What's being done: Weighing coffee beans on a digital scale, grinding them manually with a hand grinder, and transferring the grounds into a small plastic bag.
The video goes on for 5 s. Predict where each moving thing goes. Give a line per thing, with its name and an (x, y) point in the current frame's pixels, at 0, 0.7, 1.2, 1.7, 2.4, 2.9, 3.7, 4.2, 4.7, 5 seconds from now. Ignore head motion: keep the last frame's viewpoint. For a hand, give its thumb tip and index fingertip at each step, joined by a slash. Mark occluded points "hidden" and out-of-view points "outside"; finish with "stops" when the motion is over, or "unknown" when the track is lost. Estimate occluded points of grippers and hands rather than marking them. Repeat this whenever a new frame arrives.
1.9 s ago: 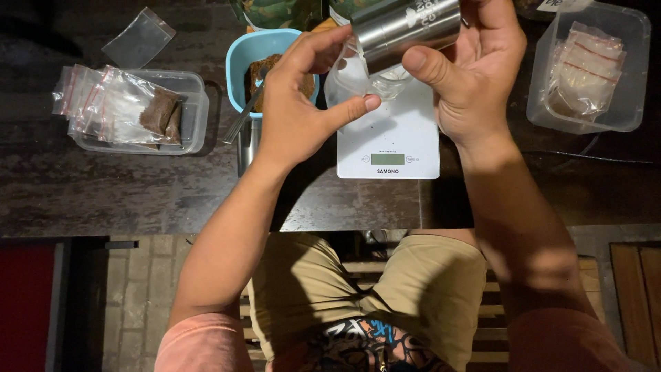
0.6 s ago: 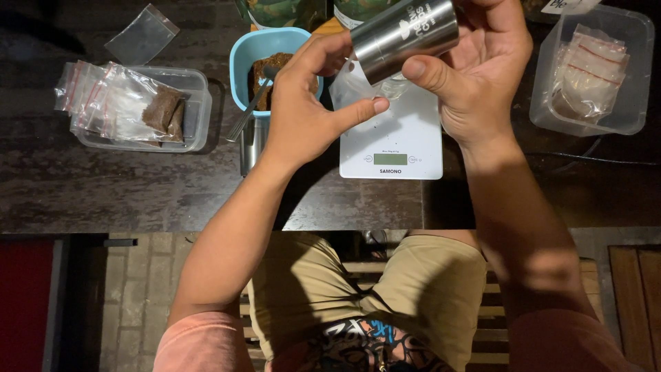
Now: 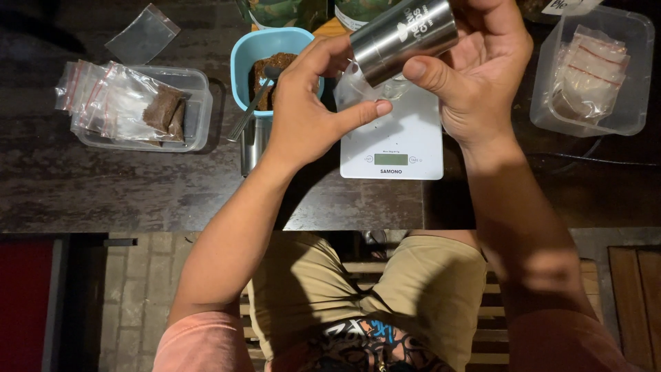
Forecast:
small clear zip bag: (352, 89) (354, 92) (358, 95) (358, 93) (354, 82) (352, 82) (350, 83) (348, 82) (347, 82) (344, 78)
left hand: (389, 104)/(358, 41) (392, 108)/(366, 43) (395, 111)/(372, 50) (392, 107)/(370, 44) (387, 102)/(360, 34) (385, 99)/(358, 38) (385, 101)/(360, 38) (385, 100)/(358, 35) (386, 100)/(359, 34) (381, 95)/(353, 32)
right hand: (412, 65)/outside (413, 67)/outside (414, 68)/outside (418, 62)/outside (427, 51)/outside stops

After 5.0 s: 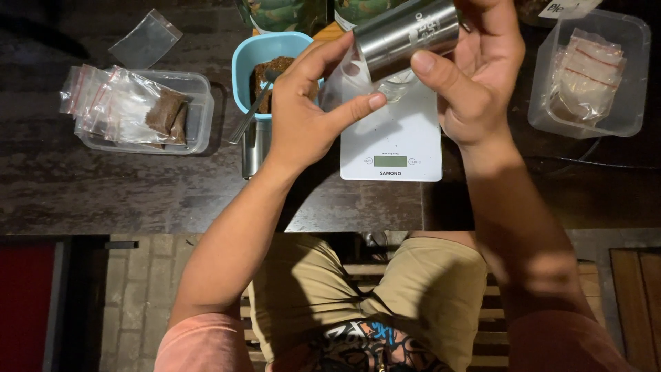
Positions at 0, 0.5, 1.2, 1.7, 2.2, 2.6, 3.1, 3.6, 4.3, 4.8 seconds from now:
stainless steel grinder cup: (406, 37) (394, 44) (421, 40) (429, 47) (411, 77) (310, 145) (315, 154) stops
small clear zip bag: (344, 81) (336, 72) (328, 73) (323, 72) (301, 67) (273, 60) (284, 64) (343, 53) (352, 33) (360, 41)
left hand: (380, 97)/(352, 36) (370, 81)/(341, 25) (321, 61)/(339, 21) (309, 59)/(333, 19) (285, 55)/(307, 12) (247, 53)/(267, 12) (241, 51)/(294, 10) (312, 64)/(334, 12) (360, 82)/(343, 43) (350, 76)/(346, 71)
right hand: (421, 56)/outside (392, 87)/(421, 15) (404, 72)/(428, 3) (384, 78)/(437, 21) (377, 113)/(408, 36) (316, 169)/(313, 118) (314, 158)/(319, 113) (364, 81)/(370, 79) (383, 64)/(392, 54) (379, 60)/(391, 60)

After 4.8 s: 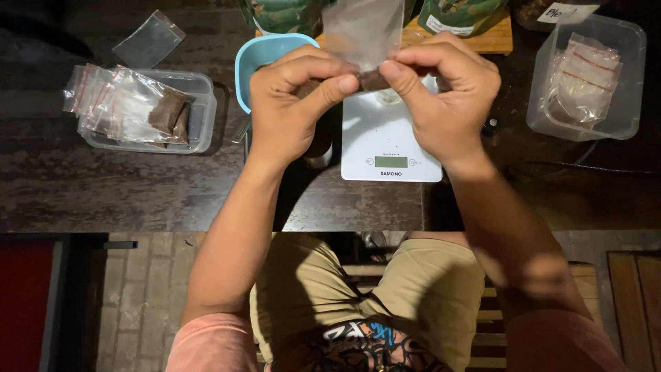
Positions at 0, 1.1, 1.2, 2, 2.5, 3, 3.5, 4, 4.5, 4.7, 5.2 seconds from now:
small clear zip bag: (364, 43) (365, 90) (364, 87) (361, 100) (361, 105) (365, 105) (369, 106) (372, 105) (376, 100) (376, 100) (387, 103)
left hand: (353, 77)/(349, 72) (358, 81)/(352, 56) (354, 74)/(352, 65) (364, 88)/(356, 88) (367, 89)/(359, 90) (367, 89)/(359, 89) (367, 88)/(357, 91) (366, 89)/(359, 89) (358, 82)/(353, 85) (359, 83)/(354, 84) (366, 85)/(369, 85)
right hand: (381, 62)/(393, 62) (392, 69)/(397, 66) (388, 72)/(393, 67) (379, 86)/(385, 82) (377, 86)/(386, 84) (377, 87)/(384, 85) (377, 84)/(384, 83) (376, 83)/(384, 84) (382, 81)/(389, 79) (382, 81)/(390, 79) (373, 87)/(381, 83)

